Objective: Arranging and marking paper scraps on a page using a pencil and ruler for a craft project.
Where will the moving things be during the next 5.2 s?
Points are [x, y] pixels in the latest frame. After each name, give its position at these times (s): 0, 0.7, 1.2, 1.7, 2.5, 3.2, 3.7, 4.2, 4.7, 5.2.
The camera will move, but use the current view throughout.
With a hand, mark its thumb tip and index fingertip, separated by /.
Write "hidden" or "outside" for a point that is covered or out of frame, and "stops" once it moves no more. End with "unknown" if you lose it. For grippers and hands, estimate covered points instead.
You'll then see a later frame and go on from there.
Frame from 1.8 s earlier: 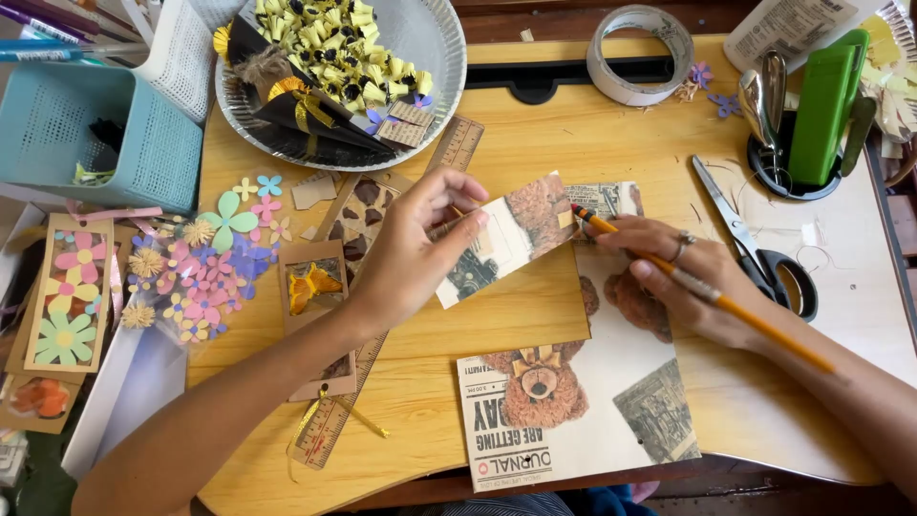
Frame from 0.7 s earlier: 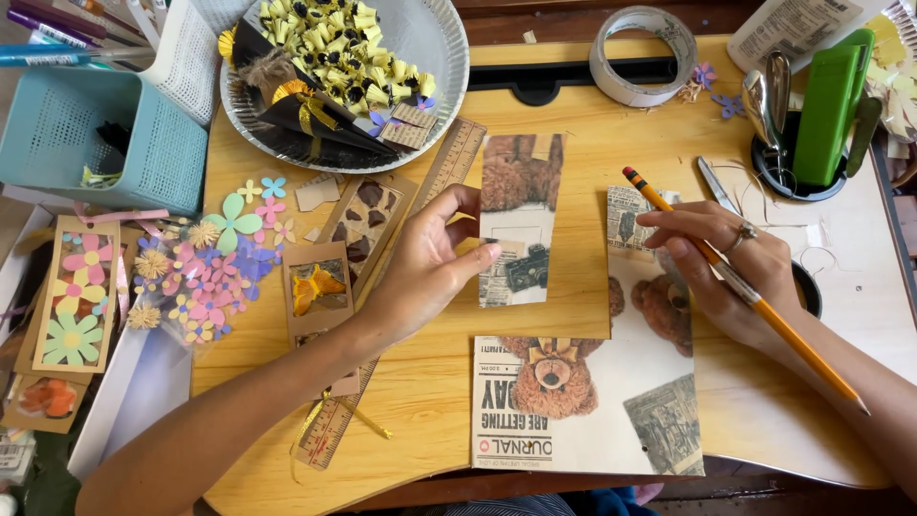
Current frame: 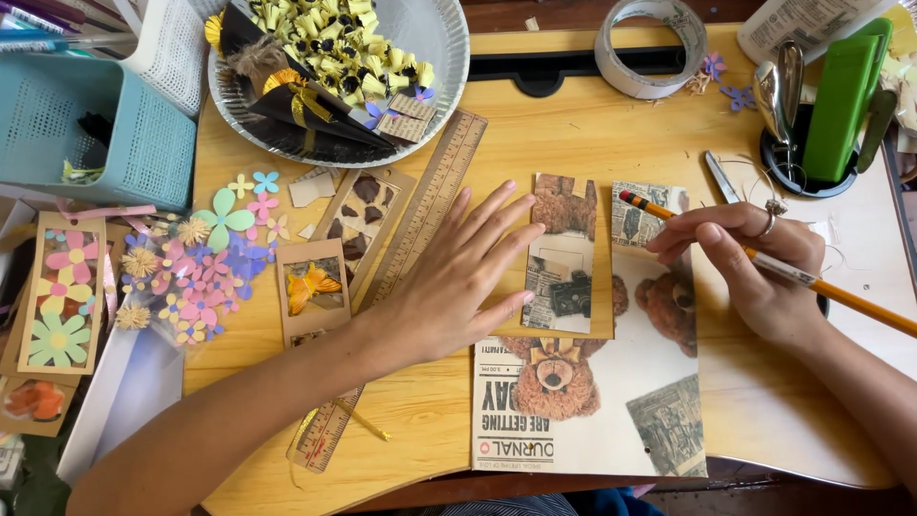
small printed paper strip: [560, 254] [538, 235] [543, 255] [544, 258] [543, 261] [543, 261] [543, 261] [543, 261] [543, 261] [550, 267]
orange pencil with eraser: [781, 268] [783, 268] [753, 220] [715, 191] [715, 205] [713, 195] [714, 238] [714, 238] [720, 228] [729, 222]
left hand: [534, 302]/[542, 225] [515, 278]/[530, 225] [513, 288]/[523, 262] [528, 281]/[531, 248] [529, 290]/[530, 247] [529, 290]/[528, 247] [523, 286]/[527, 249] [526, 288]/[528, 257] [526, 290]/[527, 260] [522, 285]/[530, 250]
right hand: [703, 228]/[674, 230] [701, 230]/[684, 212] [602, 213]/[618, 215] [560, 199]/[591, 223] [567, 209]/[592, 235] [566, 197]/[594, 223] [559, 244]/[587, 272] [553, 251]/[583, 277] [551, 244]/[576, 272] [560, 208]/[593, 231]

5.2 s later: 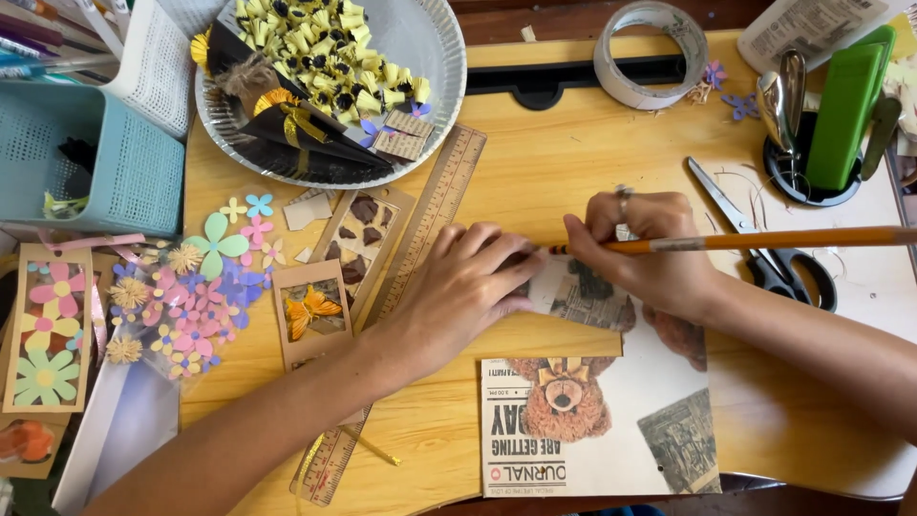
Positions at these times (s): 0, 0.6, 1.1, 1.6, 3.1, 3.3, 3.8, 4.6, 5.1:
orange pencil with eraser: [742, 242] [736, 282] [708, 237] [692, 201] [668, 195] [663, 199] [707, 201] [696, 272] [693, 252]
left hand: [527, 305]/[534, 269] [556, 331]/[548, 224] [544, 348]/[533, 216] [544, 347]/[533, 214] unknown
right hand: [565, 227]/[600, 251] [597, 283]/[610, 268] [586, 281]/[569, 264] [574, 257]/[572, 261] [586, 249]/[576, 235] [582, 245]/[575, 232] [583, 243]/[576, 222] [589, 287]/[580, 294] [582, 289]/[585, 266]

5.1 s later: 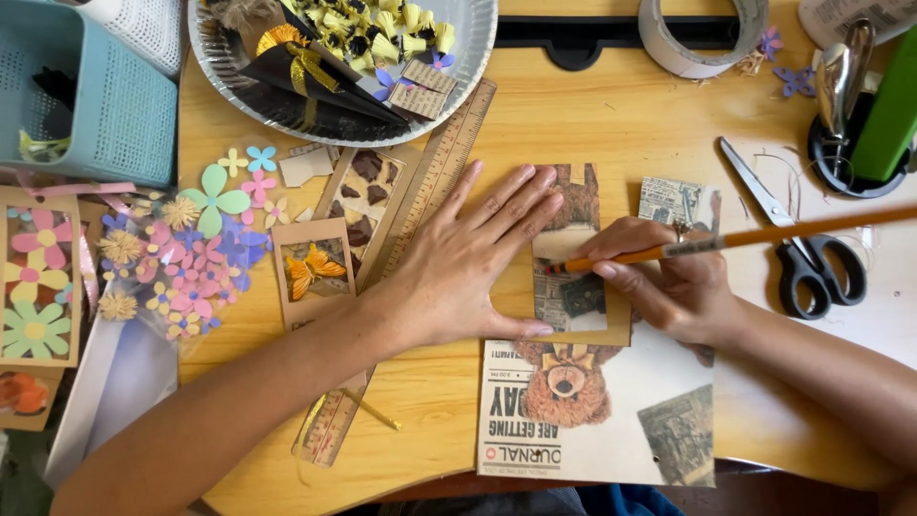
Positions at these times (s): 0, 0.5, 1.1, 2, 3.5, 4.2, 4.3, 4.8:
orange pencil with eraser: [734, 241] [733, 274] [730, 261] [727, 257] [706, 239] [698, 241] [699, 242] [689, 229]
left hand: [552, 339]/[561, 191] [550, 340]/[560, 200] [549, 340]/[559, 197] [546, 340]/[559, 199] [552, 337]/[578, 199] [548, 337]/[569, 205] [548, 340]/[569, 205] [546, 340]/[572, 192]
right hand: [605, 269]/[616, 248] [597, 293]/[589, 275] [594, 296]/[586, 290] [595, 300]/[587, 291] [600, 289]/[585, 282] [597, 297]/[576, 283] [596, 299]/[578, 285] [599, 286]/[582, 279]

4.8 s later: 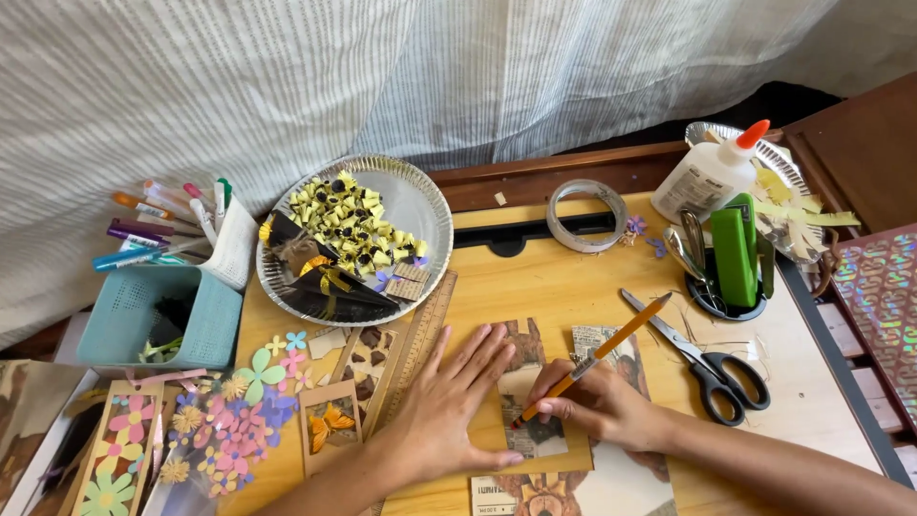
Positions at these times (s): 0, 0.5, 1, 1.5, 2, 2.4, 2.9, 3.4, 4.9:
orange pencil with eraser: [593, 358] [612, 355] [656, 348] [663, 329] [663, 368] [658, 360] [654, 362] [653, 398] [631, 409]
left hand: [524, 462]/[511, 341] [531, 471]/[525, 351] [533, 454]/[524, 345] [531, 461]/[530, 347] [528, 467]/[540, 358] stops
right hand: [539, 407]/[531, 403] [553, 402]/[541, 406] [583, 366]/[580, 371] [612, 354]/[602, 369] [561, 369]/[586, 377] [560, 357]/[597, 377] [554, 361]/[581, 378] [554, 394]/[597, 422] [526, 422]/[559, 430]

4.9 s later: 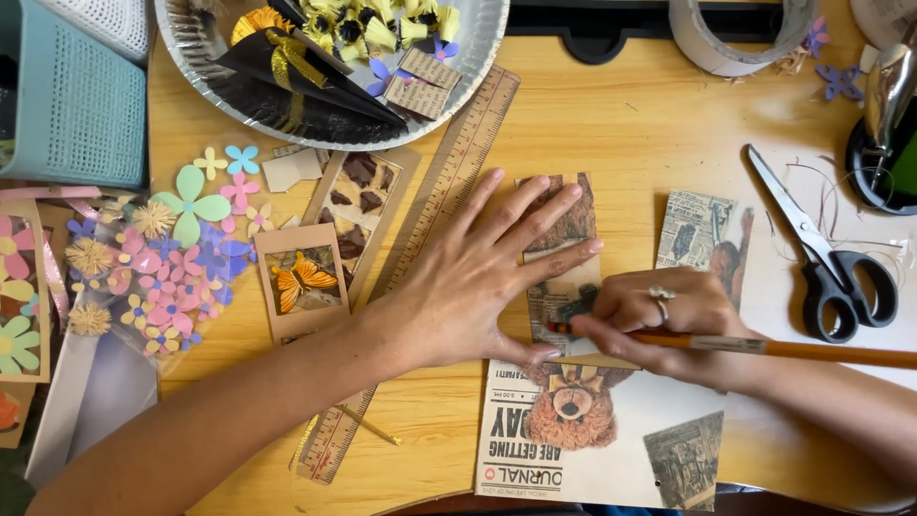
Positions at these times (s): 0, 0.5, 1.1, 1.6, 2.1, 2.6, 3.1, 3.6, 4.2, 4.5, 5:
orange pencil with eraser: [752, 347] [756, 335] [721, 348] [774, 330] [804, 300] [802, 321] [797, 320] [788, 343] [790, 330] [785, 337] [746, 356]
left hand: [555, 371]/[602, 240] [564, 344]/[564, 195] [562, 347]/[568, 199] [564, 345]/[573, 196] [565, 345]/[573, 197] [563, 348]/[591, 217] stops
right hand: [578, 332]/[621, 347] [625, 301]/[642, 308] [599, 314]/[609, 311] [636, 293]/[645, 311] [647, 269]/[660, 273] [650, 295]/[664, 306] [649, 298]/[652, 295] [650, 322]/[675, 337] [641, 308]/[655, 302] [651, 307]/[662, 316] [613, 316]/[635, 323]

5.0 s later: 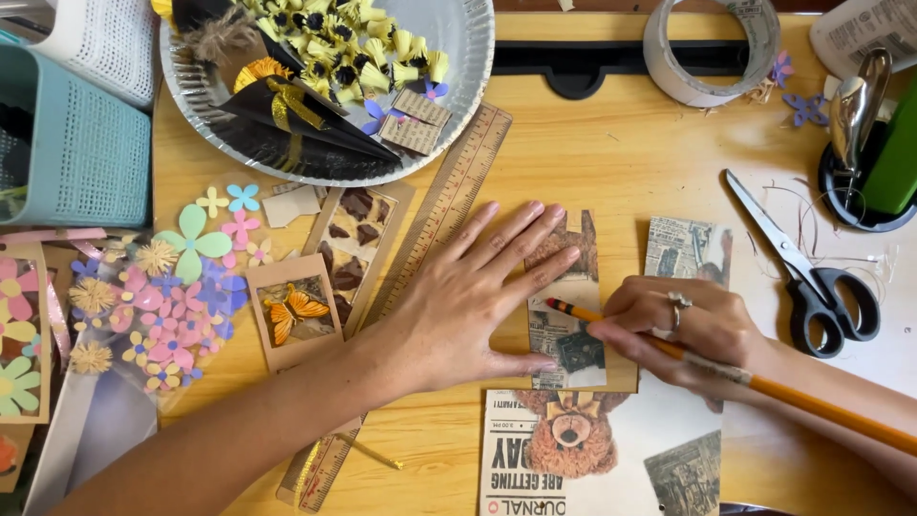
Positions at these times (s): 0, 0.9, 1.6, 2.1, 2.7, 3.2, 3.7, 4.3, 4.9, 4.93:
small printed paper strip: [565, 300] [565, 300] [565, 300] [565, 300] [565, 300] [565, 300] [565, 303] [543, 298] [543, 283] [545, 254]
orange pencil with eraser: [735, 374] [737, 367] [734, 360] [746, 385] [773, 381] [822, 326] [826, 254] [819, 258] [836, 267] [836, 264]
left hand: [560, 374]/[580, 244] [556, 385]/[578, 243] [555, 389]/[578, 241] [550, 395]/[577, 242] [552, 396]/[578, 244] [553, 400]/[568, 226] [557, 348]/[558, 216] [519, 340]/[600, 281] [504, 298]/[517, 264] [500, 272]/[520, 253]
right hand: [607, 339]/[628, 344] [600, 349]/[615, 357] [605, 338]/[613, 351] [612, 363]/[622, 369] [631, 379]/[651, 375] [753, 293]/[734, 264] [717, 261]/[710, 228] [713, 266]/[703, 236] [721, 269]/[716, 240] [723, 267]/[718, 238]

